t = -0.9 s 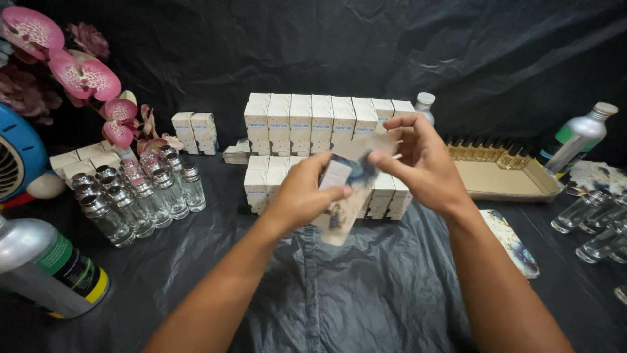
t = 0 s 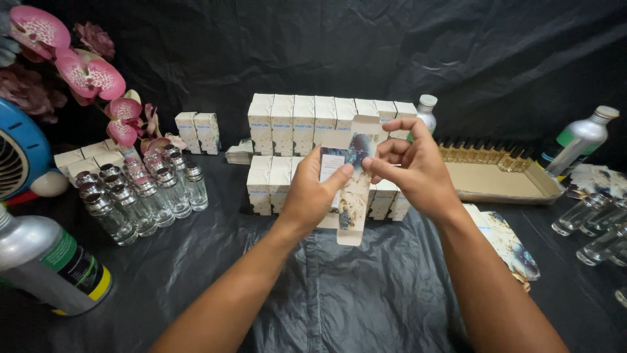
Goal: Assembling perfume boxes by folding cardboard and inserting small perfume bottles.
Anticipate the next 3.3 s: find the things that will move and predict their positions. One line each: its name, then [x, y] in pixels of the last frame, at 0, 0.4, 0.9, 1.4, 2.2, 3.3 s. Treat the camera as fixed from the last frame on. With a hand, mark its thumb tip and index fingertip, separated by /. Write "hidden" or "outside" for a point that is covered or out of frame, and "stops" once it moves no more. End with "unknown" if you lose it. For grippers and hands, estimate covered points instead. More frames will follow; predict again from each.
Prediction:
left hand: [353, 162]/[351, 157] [345, 160]/[346, 156] [348, 160]/[350, 155] [348, 164]/[351, 157] [352, 182]/[338, 150] [367, 204]/[366, 167]
right hand: [367, 166]/[383, 128] [357, 204]/[360, 158] [357, 193]/[365, 150] [364, 171]/[377, 135] [363, 171]/[355, 171] [378, 164]/[382, 154]

